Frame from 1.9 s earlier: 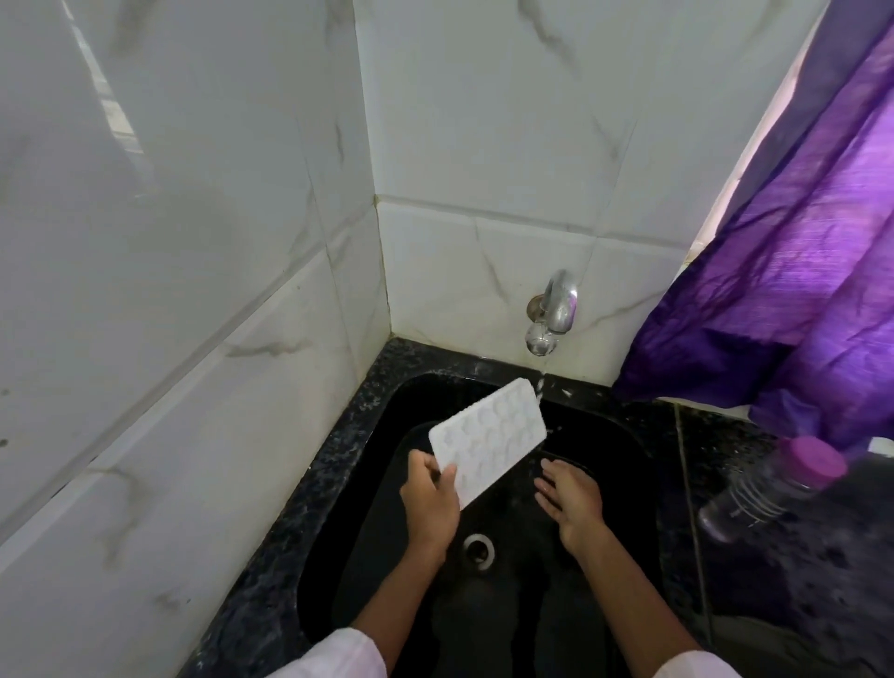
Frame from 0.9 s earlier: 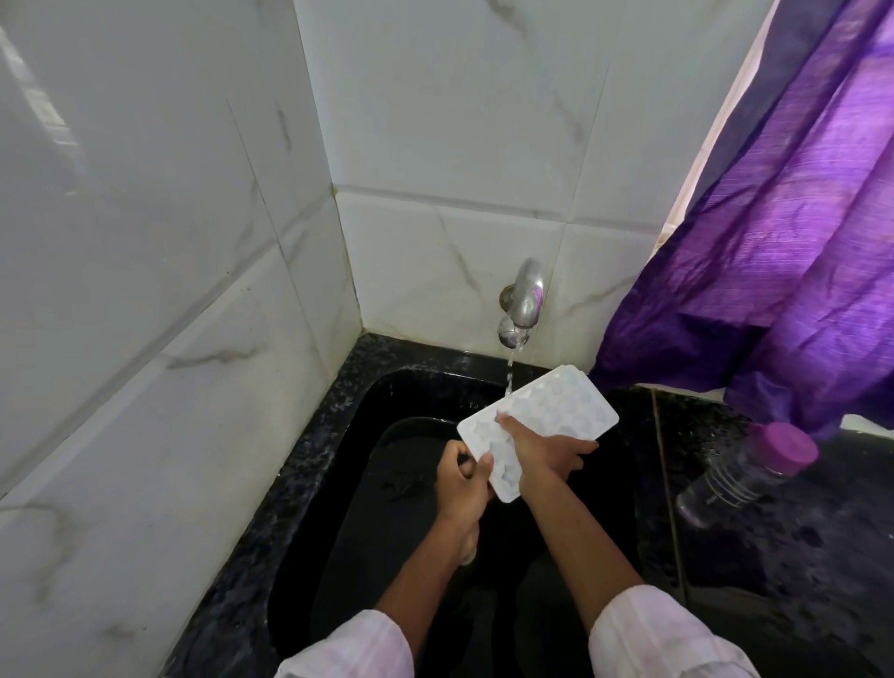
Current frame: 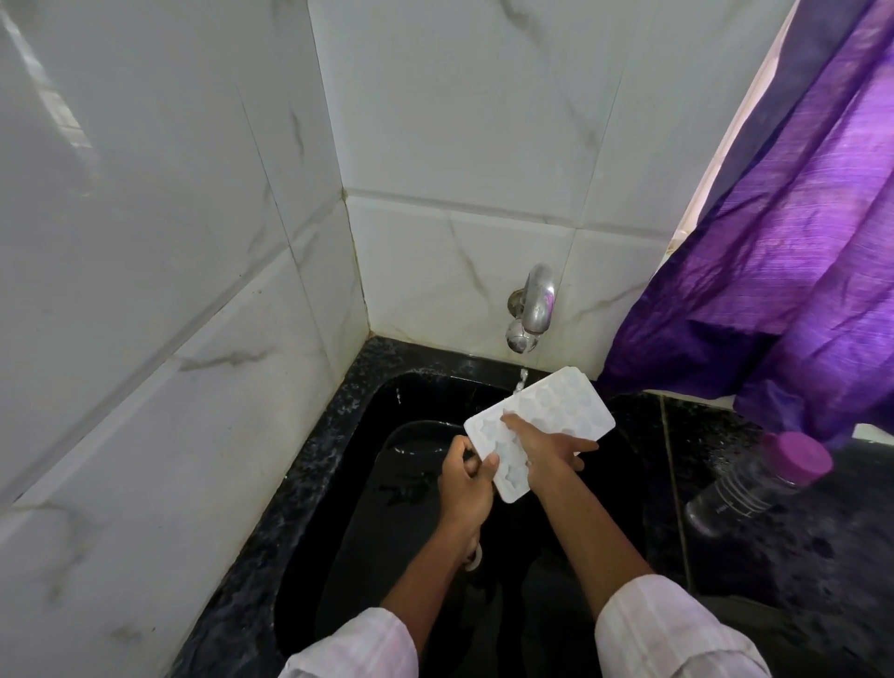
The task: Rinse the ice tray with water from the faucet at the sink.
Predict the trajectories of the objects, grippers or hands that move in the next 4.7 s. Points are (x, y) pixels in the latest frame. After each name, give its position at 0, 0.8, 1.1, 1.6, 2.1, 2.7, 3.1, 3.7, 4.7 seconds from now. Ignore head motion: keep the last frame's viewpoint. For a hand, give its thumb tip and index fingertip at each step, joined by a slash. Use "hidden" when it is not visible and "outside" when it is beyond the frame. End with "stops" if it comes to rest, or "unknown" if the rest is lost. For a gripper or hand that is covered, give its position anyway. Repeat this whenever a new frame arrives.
white ice tray: (539, 428) (523, 431) (490, 432) (444, 432) (506, 418) (520, 404) (523, 408) (517, 408) (511, 415)
left hand: (496, 456)/(492, 451) (486, 461)/(478, 460) (459, 462)/(445, 471) (421, 477)/(416, 481) (473, 458)/(470, 457) (490, 444)/(486, 441) (492, 449)/(488, 440) (487, 451)/(481, 439) (483, 455)/(477, 439)
right hand: (507, 411)/(594, 447) (488, 419)/(536, 434) (495, 449)/(507, 446) (492, 474)/(498, 470) (507, 434)/(530, 439) (502, 413)/(528, 416) (501, 420)/(540, 427) (496, 420)/(535, 428) (493, 426)/(517, 432)

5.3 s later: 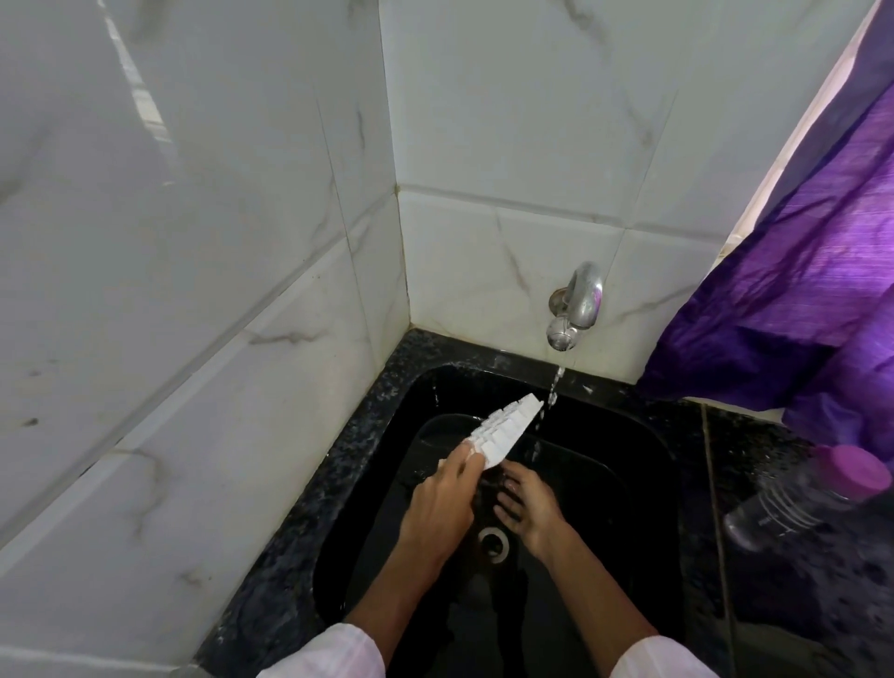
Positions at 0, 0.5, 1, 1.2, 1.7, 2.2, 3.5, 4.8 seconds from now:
white ice tray: (503, 429) (458, 413) (499, 414) (520, 408) (518, 400) (516, 397) (514, 429) (483, 426)
left hand: (466, 495)/(476, 469) (448, 448)/(445, 452) (508, 468)/(492, 457) (538, 459)/(520, 449) (476, 374)/(485, 384) (487, 392)/(474, 381) (437, 413)/(445, 406) (412, 417)/(418, 411)
right hand: (498, 461)/(496, 469) (528, 448)/(530, 453) (544, 423)/(529, 435) (558, 406)/(528, 414) (560, 374)/(545, 399) (570, 392)/(580, 398) (551, 413)/(579, 413) (530, 416)/(540, 416)

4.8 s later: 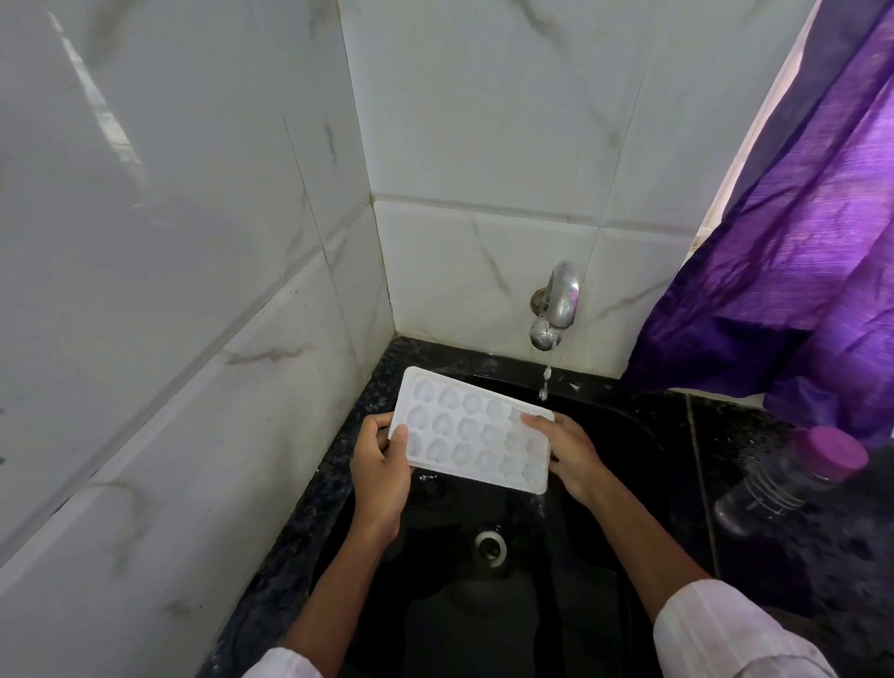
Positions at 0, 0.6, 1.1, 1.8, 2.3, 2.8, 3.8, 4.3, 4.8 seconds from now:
white ice tray: (472, 431) (448, 445) (453, 452) (490, 442) (481, 436) (480, 437) (450, 440) (465, 459) (451, 438)
left hand: (400, 426)/(405, 420) (405, 468)/(408, 446) (378, 462)/(383, 460) (415, 451)/(417, 448) (402, 450)/(404, 449) (399, 451)/(402, 450) (385, 455)/(386, 463) (422, 510)/(427, 473) (381, 470)/(383, 478)
right hand: (519, 417)/(529, 416) (473, 463)/(493, 438) (522, 440)/(517, 431) (546, 413)/(543, 421) (533, 408)/(537, 408) (534, 409)/(533, 414) (504, 421)/(500, 436) (472, 435)/(472, 420) (519, 435)/(518, 414)

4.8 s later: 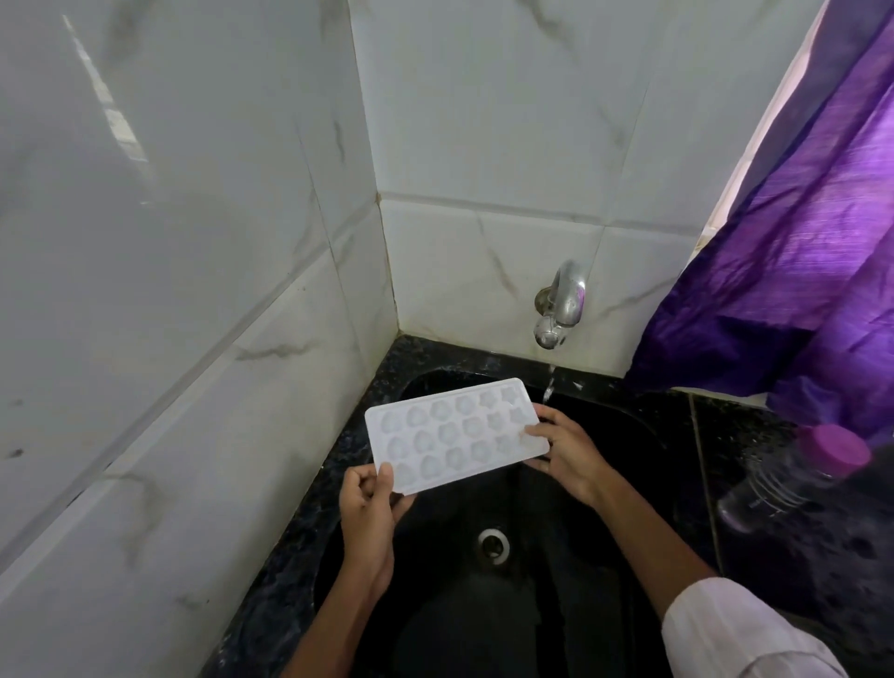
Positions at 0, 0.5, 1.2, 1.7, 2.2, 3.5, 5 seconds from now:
white ice tray: (455, 435) (487, 430) (482, 426) (476, 427) (471, 425) (466, 420) (460, 417)
left hand: (386, 467)/(388, 474) (420, 456)/(422, 460) (419, 452)/(420, 459) (413, 457)/(415, 461) (409, 462)/(406, 474) (413, 460)/(415, 465) (404, 461)/(404, 468)
right hand: (523, 433)/(522, 411) (554, 420)/(553, 415) (537, 409)/(540, 411) (533, 408)/(532, 409) (528, 407)/(523, 404) (541, 412)/(533, 402) (524, 417)/(517, 405)

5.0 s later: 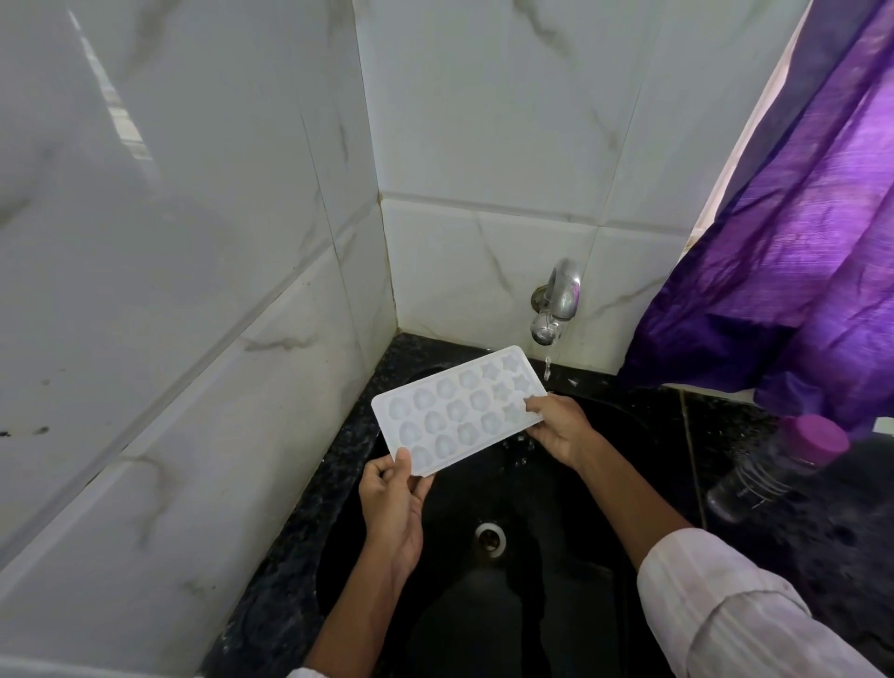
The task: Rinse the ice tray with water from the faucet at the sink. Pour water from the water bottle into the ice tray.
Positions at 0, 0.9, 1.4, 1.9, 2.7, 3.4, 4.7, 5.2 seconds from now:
white ice tray: (460, 410) (475, 458) (462, 441) (458, 445) (501, 488) (522, 484) (749, 622) (829, 658)
left hand: (406, 452)/(406, 458) (444, 502)/(457, 464) (405, 481)/(409, 491) (397, 491)/(402, 499) (415, 508)/(421, 498) (417, 477)/(424, 463) (628, 570)/(626, 551) (696, 615)/(694, 593)
right hand: (521, 411)/(515, 400) (559, 366)/(555, 365) (541, 318)/(545, 335) (546, 324)/(541, 326) (579, 476)/(574, 464) (619, 498)/(610, 489) outside outside

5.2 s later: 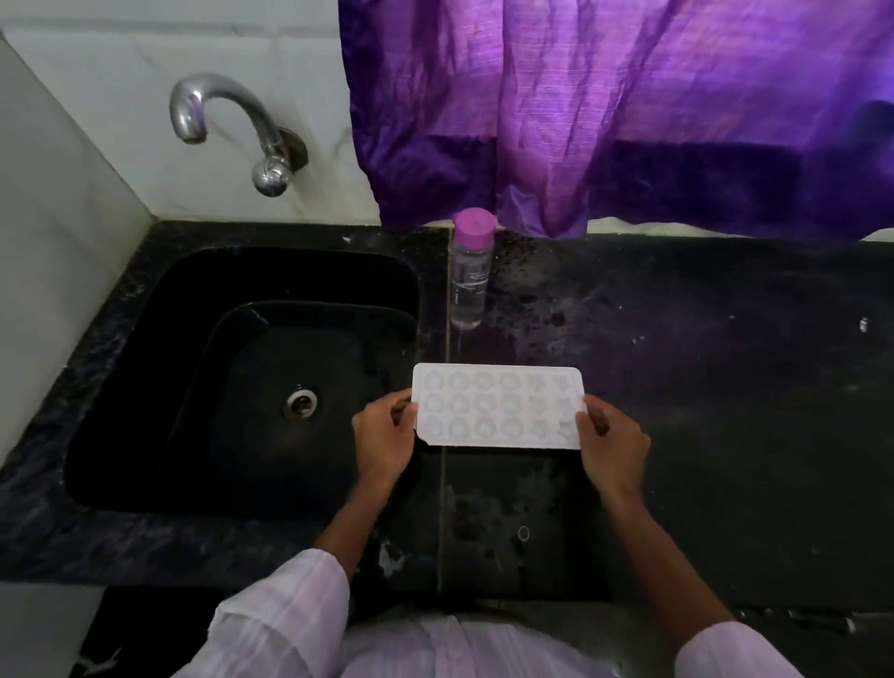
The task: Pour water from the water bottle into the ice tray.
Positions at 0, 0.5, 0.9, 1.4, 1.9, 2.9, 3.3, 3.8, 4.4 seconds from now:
clear plastic water bottle: (471, 274) (471, 274) (464, 273) (336, 371) (341, 415) (406, 467) (496, 489) (536, 494) (521, 476)
pink bottle cap: (475, 226) (475, 226) (464, 224) (299, 317) (294, 376) (371, 437) (515, 476) (576, 477) (548, 447)
left hand: (411, 404)/(415, 390) (399, 364)/(402, 350) (399, 325)/(404, 309) (318, 325)/(291, 264) (346, 389)/(327, 336) (447, 461)/(407, 374) (528, 487)/(523, 407) (574, 495)/(557, 408) (556, 466)/(548, 376)
right hand: (584, 414)/(584, 399) (509, 330)/(531, 302) (438, 276)/(462, 252) (310, 389)/(320, 340) (323, 425)/(322, 394) (372, 468)/(399, 418) (471, 484)/(493, 451) (516, 492)/(531, 461) (508, 477)/(518, 437)

